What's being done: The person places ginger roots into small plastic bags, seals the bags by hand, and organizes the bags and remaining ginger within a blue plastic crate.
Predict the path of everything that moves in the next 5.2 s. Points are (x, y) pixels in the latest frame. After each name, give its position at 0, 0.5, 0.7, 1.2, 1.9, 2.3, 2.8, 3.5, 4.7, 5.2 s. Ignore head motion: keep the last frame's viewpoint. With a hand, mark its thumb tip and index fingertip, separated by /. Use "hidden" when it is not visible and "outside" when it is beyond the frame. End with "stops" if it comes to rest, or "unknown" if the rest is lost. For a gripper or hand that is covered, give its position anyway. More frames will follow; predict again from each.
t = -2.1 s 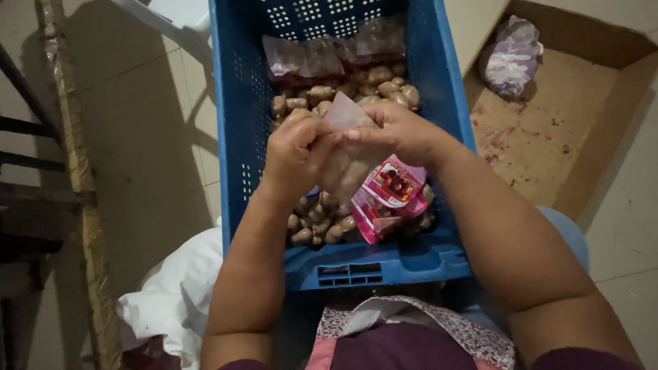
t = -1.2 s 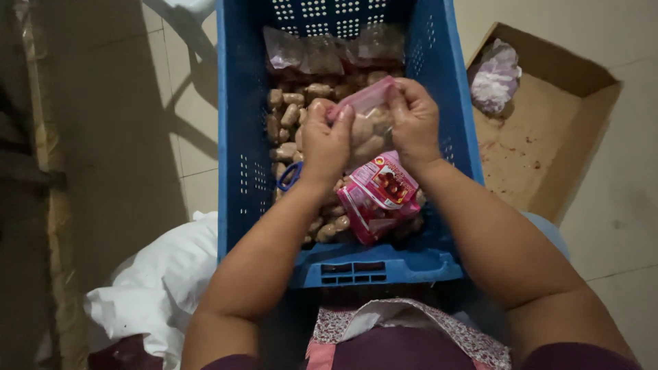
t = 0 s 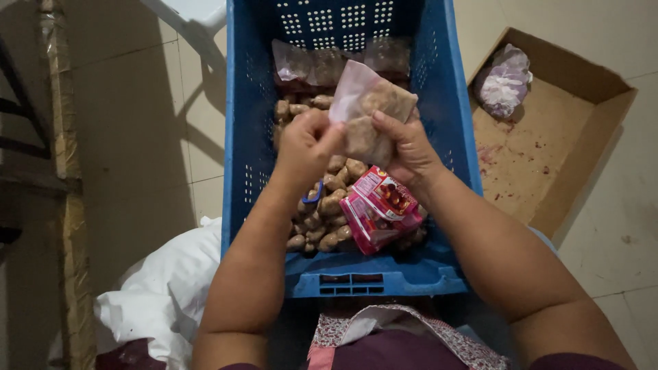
clear and pink plastic bag of ginger: (370, 113) (368, 136) (376, 139) (294, 128) (298, 31) (310, 57) (302, 57) stops
clear and pink plastic bag: (386, 197) (386, 197) (386, 197) (386, 197) (386, 197) (386, 197) (390, 182) (366, 119) (384, 107) (388, 107)
left hand: (345, 129)/(332, 136) (367, 109)/(342, 118) (358, 115)/(354, 124) (254, 95)/(260, 99) outside/(277, 7) (310, 72)/(303, 56) (380, 171)/(358, 172) (355, 93)/(355, 92) (337, 141)/(335, 120) (335, 152)/(339, 129)
right hand: (376, 117)/(383, 101) (399, 96)/(370, 106) (392, 105)/(370, 113) (415, 91)/(435, 58) (402, 110)/(404, 90) (403, 108)/(407, 89) (396, 102)/(399, 93) (385, 118)/(376, 113) (413, 91)/(399, 78) (404, 88)/(405, 80)

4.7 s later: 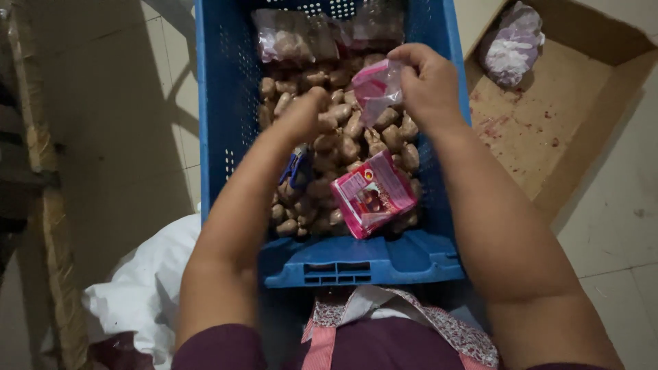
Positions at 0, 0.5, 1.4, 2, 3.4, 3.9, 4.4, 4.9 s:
clear and pink plastic bag: (377, 90) (382, 91) (370, 98) (358, 105) (360, 102) (355, 128) (349, 109) (353, 81)
bunch of brown ginger pieces: hidden (321, 124) (319, 91) (354, 143) (344, 121) (337, 143) (345, 121) (356, 92)
left hand: (330, 128)/(326, 105) (329, 140)/(331, 114) (314, 93)/(307, 65) (357, 164)/(358, 113) (347, 127)/(353, 91) (342, 104)/(338, 100) (354, 143)/(354, 106) (349, 125)/(346, 90)
right hand: (409, 71)/(393, 56) (399, 68)/(400, 59) (378, 74)/(377, 68) (360, 90)/(352, 95) (364, 79)/(358, 78) (345, 97)/(338, 98) (353, 91)/(348, 90) (330, 112)/(325, 98)

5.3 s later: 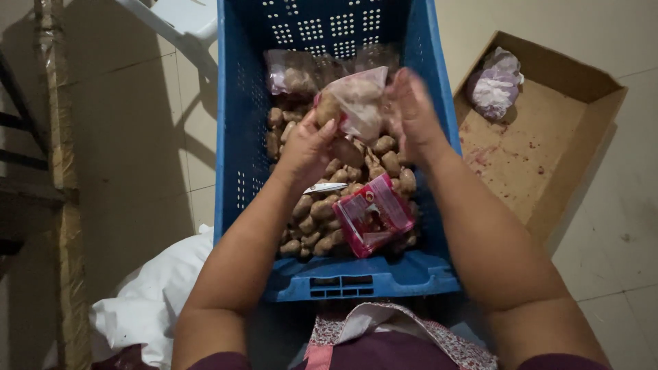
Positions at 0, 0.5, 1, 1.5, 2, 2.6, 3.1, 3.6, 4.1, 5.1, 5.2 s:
clear and pink plastic bag: (357, 101) (347, 115) (354, 106) (352, 107) (346, 108) (349, 106) (348, 104) (346, 105) (353, 105) (362, 100) (362, 100)
bunch of brown ginger pieces: (341, 115) (339, 114) (343, 111) (355, 118) (351, 118) (352, 117) (353, 114) (348, 111) (347, 108) (361, 102) (361, 104)
left hand: (334, 125)/(337, 107) (338, 126)/(332, 114) (332, 127)/(337, 85) (336, 144)/(334, 129) (317, 112)/(323, 113) (309, 111)/(324, 99) (316, 113)/(328, 109) (327, 122)/(320, 120) (332, 118)/(331, 123) (339, 128)/(329, 121) (335, 125)/(320, 101)
right hand: (406, 77)/(396, 70) (340, 123)/(349, 104) (354, 108)/(353, 105) (364, 90)/(353, 102) (359, 92)/(349, 103) (364, 91)/(347, 96) (360, 95)/(354, 100) (361, 91)/(352, 96) (371, 90)/(348, 95) (393, 86)/(361, 85) (387, 88)/(357, 83)

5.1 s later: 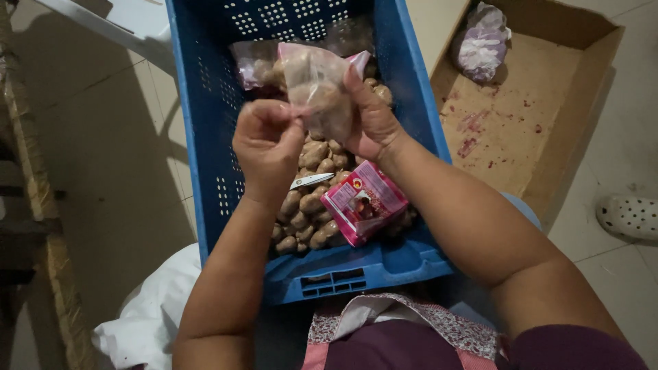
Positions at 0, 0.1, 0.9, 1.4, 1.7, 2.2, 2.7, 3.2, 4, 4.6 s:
clear and pink plastic bag: (319, 89) (320, 89) (317, 110) (308, 103) (309, 108) (317, 113) (321, 105) (327, 98) (306, 116) (322, 135)
bunch of brown ginger pieces: (318, 92) (319, 93) (317, 112) (308, 105) (308, 108) (314, 110) (321, 105) (327, 96) (307, 114) (322, 135)
left hand: (297, 123)/(283, 118) (294, 121)/(272, 98) (297, 112)/(292, 101) (316, 129)/(298, 113) (306, 137)/(295, 104) (299, 135)/(296, 139) (304, 115)/(302, 120) (321, 118)/(298, 98) (280, 105)/(283, 104) (303, 113)/(296, 117)
right hand: (349, 70)/(319, 72) (343, 73)/(316, 71) (325, 92)/(314, 85) (311, 103)/(311, 92) (313, 105)/(313, 89) (318, 100)/(314, 90) (315, 108)/(315, 94) (321, 103)/(325, 89) (314, 136)/(311, 95) (314, 110)/(325, 114)

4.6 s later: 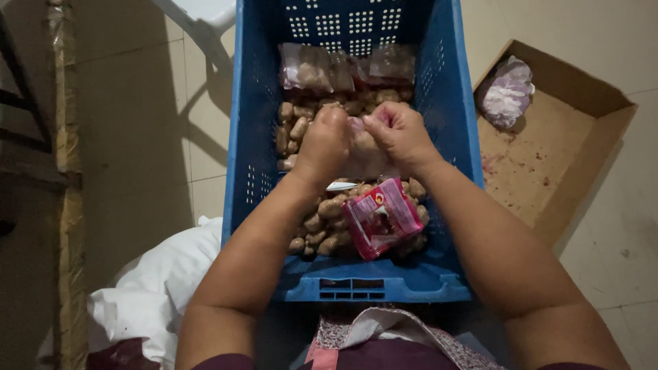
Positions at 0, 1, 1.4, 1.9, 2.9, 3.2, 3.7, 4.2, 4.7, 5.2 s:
clear and pink plastic bag: (364, 147) (353, 108) (375, 127) (359, 127) (358, 119) (353, 120) (354, 124) (350, 130) stops
bunch of brown ginger pieces: (364, 147) (353, 110) (376, 128) (362, 130) (360, 121) (356, 121) (355, 125) (351, 130) stops
left hand: (350, 123)/(342, 126) (319, 95)/(321, 112) (371, 116)/(360, 113) (339, 103)/(347, 116) (319, 125)/(317, 107) (318, 142)/(320, 123) (335, 149)/(331, 133) (338, 156)/(328, 147) (320, 144)/(324, 138) (325, 132)/(324, 130)
right hand: (362, 122)/(370, 128) (404, 103)/(382, 108) (405, 100)/(398, 114) (400, 108)/(365, 105) (366, 121)/(359, 109) (360, 127)/(357, 110) (358, 125)/(363, 108) (354, 127)/(359, 110) (347, 141)/(351, 117) (346, 146)/(347, 123)

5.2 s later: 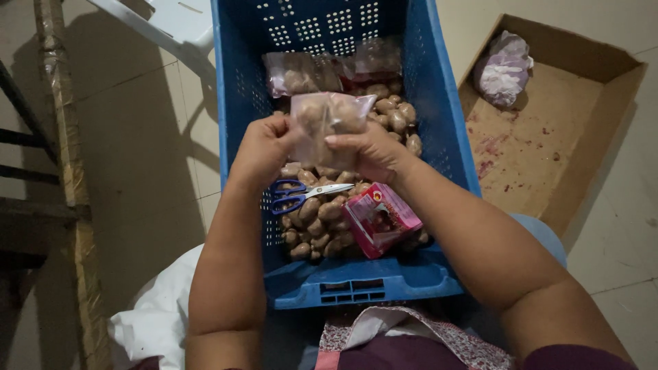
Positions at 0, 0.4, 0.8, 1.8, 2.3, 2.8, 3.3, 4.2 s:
clear and pink plastic bag: (329, 127) (331, 124) (330, 129) (321, 134) (328, 142) (329, 143) (335, 150) (324, 121)
bunch of brown ginger pieces: (330, 127) (332, 125) (332, 131) (322, 132) (328, 142) (329, 145) (336, 156) (328, 125)
left hand: (306, 132)/(305, 129) (304, 113)/(301, 100) (317, 129)/(309, 114) (304, 111)/(297, 118) (321, 123)/(309, 127) (321, 124)/(315, 120) (325, 128)/(322, 118) (277, 84)/(269, 84)
right hand: (328, 143)/(329, 119) (339, 125)/(337, 112) (350, 111)/(333, 118) (339, 129)/(335, 117) (338, 154)/(341, 138) (331, 151)/(320, 127) (331, 140)/(338, 134) (347, 101)/(327, 104)

